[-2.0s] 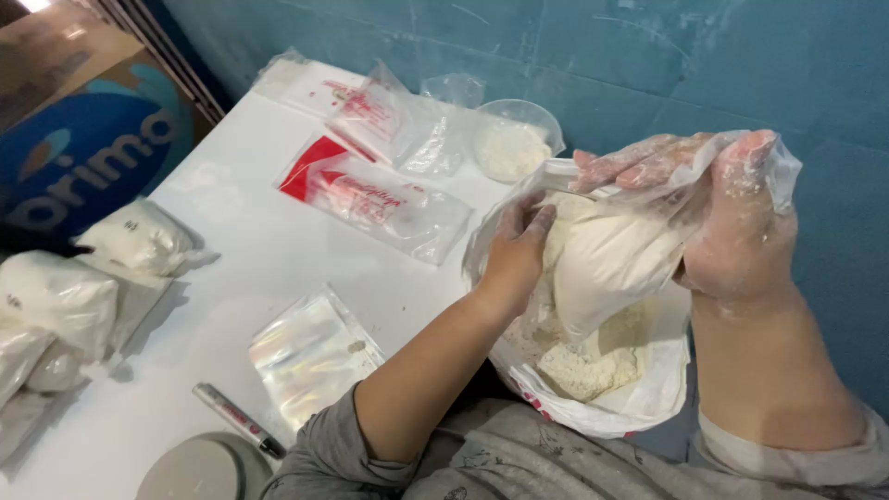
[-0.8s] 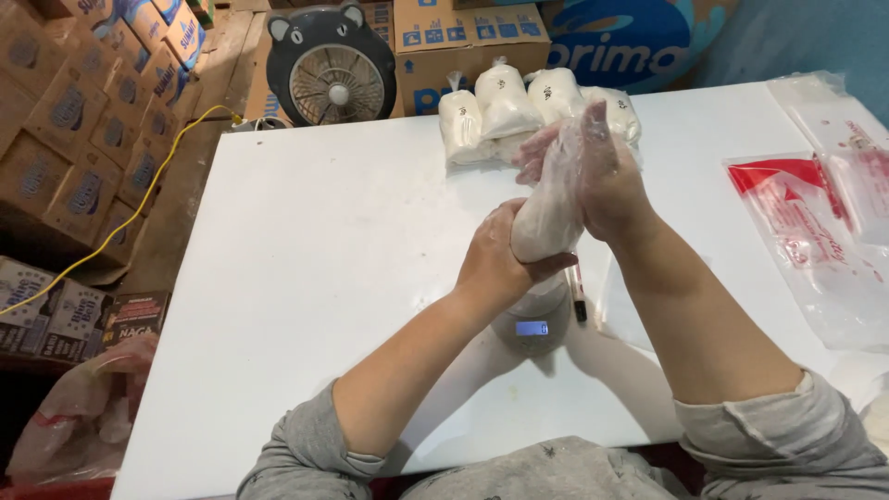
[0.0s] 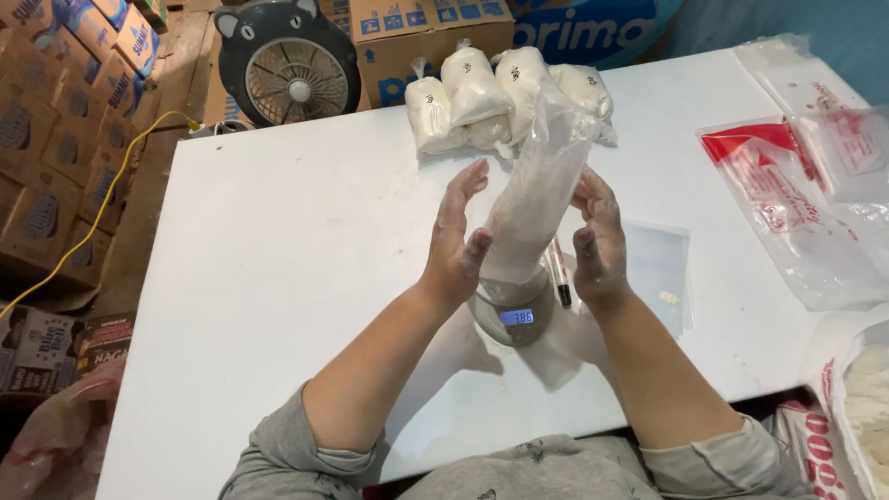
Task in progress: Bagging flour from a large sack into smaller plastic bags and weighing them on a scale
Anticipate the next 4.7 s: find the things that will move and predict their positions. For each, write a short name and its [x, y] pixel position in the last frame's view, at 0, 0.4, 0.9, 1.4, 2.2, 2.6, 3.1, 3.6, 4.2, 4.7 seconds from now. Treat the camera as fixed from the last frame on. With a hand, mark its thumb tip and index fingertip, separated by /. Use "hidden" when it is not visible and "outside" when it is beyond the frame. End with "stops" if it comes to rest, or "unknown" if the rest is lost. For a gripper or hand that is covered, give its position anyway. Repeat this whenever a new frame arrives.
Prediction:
clear plastic flour scoop: hidden hidden outside outside outside outside outside outside [769, 93] [659, 94]
left hand: [484, 239]/[482, 165] [498, 302]/[490, 181] [845, 368]/outside outside outside outside outside outside [546, 295]/[592, 101] [489, 202]/[526, 91]
right hand: [587, 234]/[583, 168] [617, 229]/[599, 171] outside outside outside outside outside outside [800, 30]/[727, 74] [669, 12]/[651, 48]

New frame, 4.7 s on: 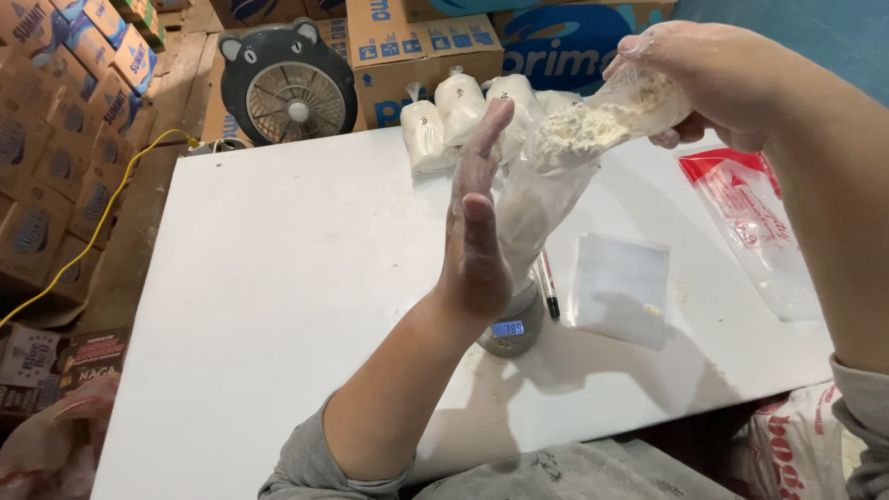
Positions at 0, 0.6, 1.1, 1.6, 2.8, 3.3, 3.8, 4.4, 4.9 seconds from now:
clear plastic flour scoop: [611, 115] [579, 100] hidden hidden [623, 98] [821, 179] outside outside [664, 75]
left hand: [467, 202]/[501, 111] [477, 200]/[496, 123] [472, 199]/[489, 123] [489, 235]/[485, 149] [503, 268]/[492, 128] [691, 354]/[783, 161] outside outside [568, 333]/[505, 206]
right hand: [625, 47]/[613, 76] [549, 86]/[577, 56] unknown

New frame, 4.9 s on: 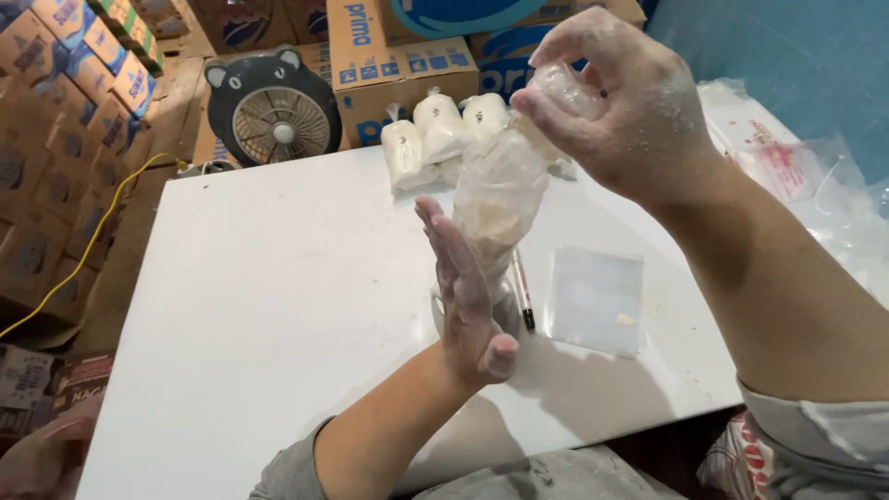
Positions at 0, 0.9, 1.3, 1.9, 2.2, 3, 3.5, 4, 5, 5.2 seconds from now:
clear plastic bag of flour: [497, 208] [497, 208] [497, 208] [497, 208] [497, 208] [497, 208] [497, 208] [497, 208] [415, 261] [368, 292]
clear plastic flour scoop: [556, 104] [532, 144] [624, 176] [751, 220] [820, 245] hidden hidden hidden hidden hidden
left hand: [506, 346]/[446, 224] [465, 295]/[422, 191] [433, 285]/[425, 146] [499, 355]/[514, 193] [709, 379]/[773, 221] outside outside [854, 277]/[871, 203] [351, 208]/[332, 225] [309, 254]/[300, 266]
right hand: [522, 93]/[546, 65] [527, 86]/[536, 102] unknown

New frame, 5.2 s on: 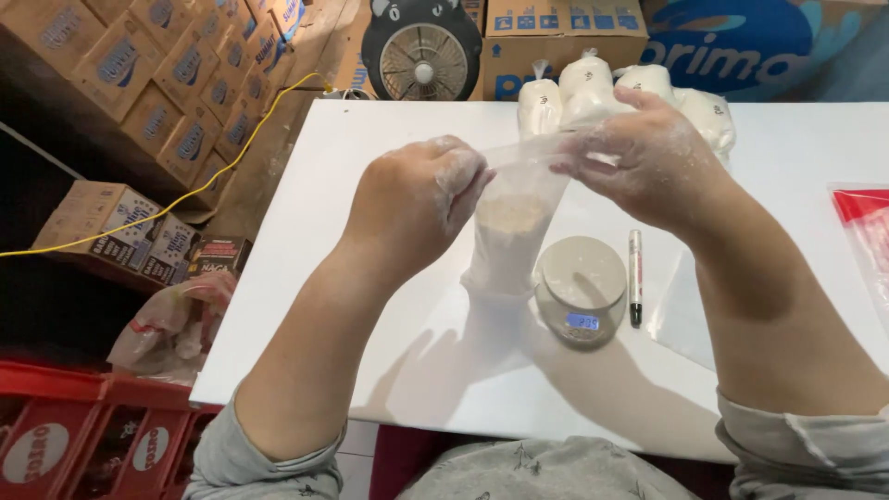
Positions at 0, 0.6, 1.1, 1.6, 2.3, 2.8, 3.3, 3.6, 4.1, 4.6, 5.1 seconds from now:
clear plastic bag of flour: [510, 229] [498, 237] [497, 237] [497, 242] [488, 219] hidden hidden hidden hidden hidden hidden
left hand: [489, 172]/[473, 182] [479, 197]/[485, 207] [472, 205]/[470, 229] [470, 208]/[459, 235] [536, 220]/[512, 214] [542, 224]/[522, 223] [536, 233]/[519, 234] [536, 230]/[518, 234] [542, 228]/[526, 235] [544, 230]/[529, 241] [544, 230]/[531, 244]
right hand: [557, 166]/[557, 158] [525, 184]/[517, 195] [526, 195]/[531, 212] [522, 197]/[533, 222] [453, 222]/[455, 186] [474, 209]/[460, 185] [471, 213]/[465, 196] [480, 208]/[464, 202] [486, 207]/[472, 207] [487, 210]/[471, 212] [492, 216]/[474, 216]

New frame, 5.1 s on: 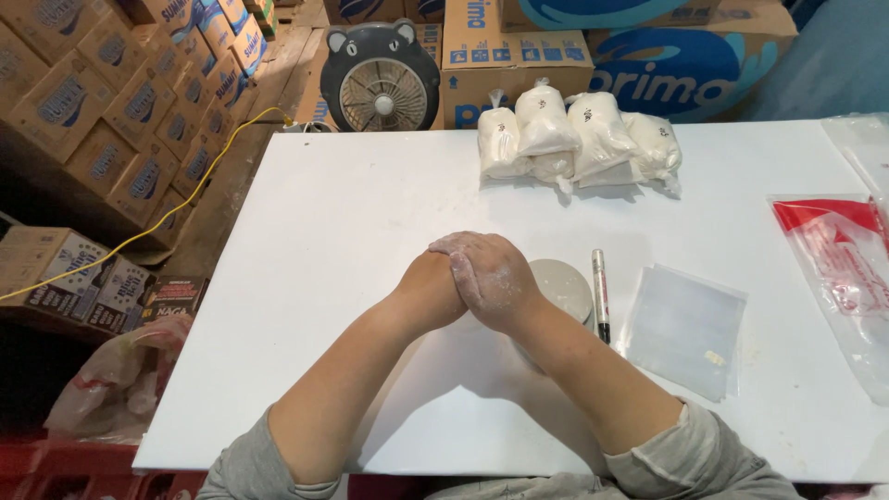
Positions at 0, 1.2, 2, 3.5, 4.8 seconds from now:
clear plastic bag of flour: hidden [465, 270] [471, 265] [483, 279] [451, 288]
left hand: [505, 260]/[494, 275] [490, 270]/[453, 189] [449, 246]/[455, 266] [497, 326]/[471, 245] [406, 278]/[445, 244]
right hand: [451, 250]/[435, 249] [481, 252]/[469, 254] [498, 236]/[479, 236] [471, 298]/[476, 279] [441, 318]/[448, 269]

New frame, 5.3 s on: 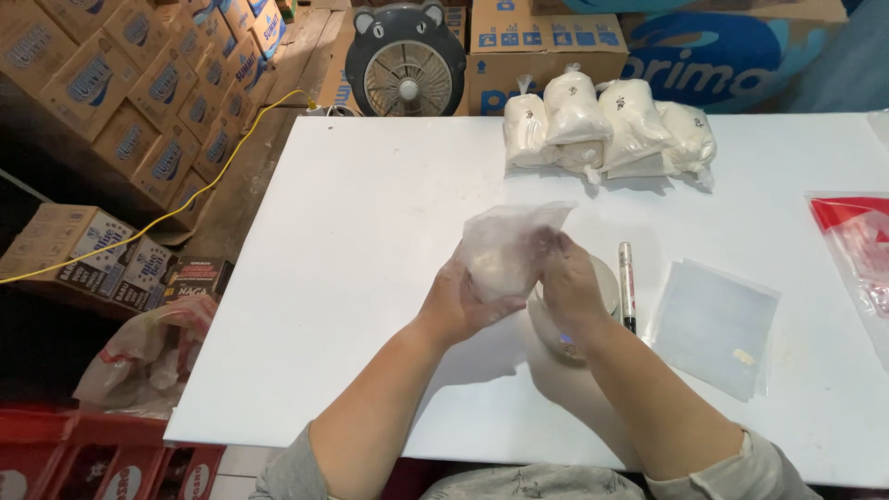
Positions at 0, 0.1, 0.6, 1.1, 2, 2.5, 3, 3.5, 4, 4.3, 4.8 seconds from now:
clear plastic bag of flour: [500, 261] [499, 259] [501, 262] [514, 268] [500, 248] [486, 261] [492, 281] [486, 274] [486, 265] [482, 262] [475, 257]
left hand: [526, 303]/[495, 243] [535, 311]/[488, 237] [538, 303]/[494, 247] [538, 329]/[503, 250] [527, 293]/[496, 242] [516, 301]/[490, 246] [472, 249]/[475, 272] [455, 254]/[471, 276] [448, 247]/[461, 267] [440, 228]/[456, 249] [451, 233]/[456, 251]
right hand: [549, 237]/[517, 241] [561, 218]/[523, 224] [535, 241]/[514, 256] [552, 230]/[521, 270] [497, 281]/[508, 244] [502, 285]/[494, 274] [538, 241]/[499, 249] [512, 246]/[484, 255] [525, 234]/[507, 251] [509, 223]/[500, 239] [483, 266]/[487, 237]

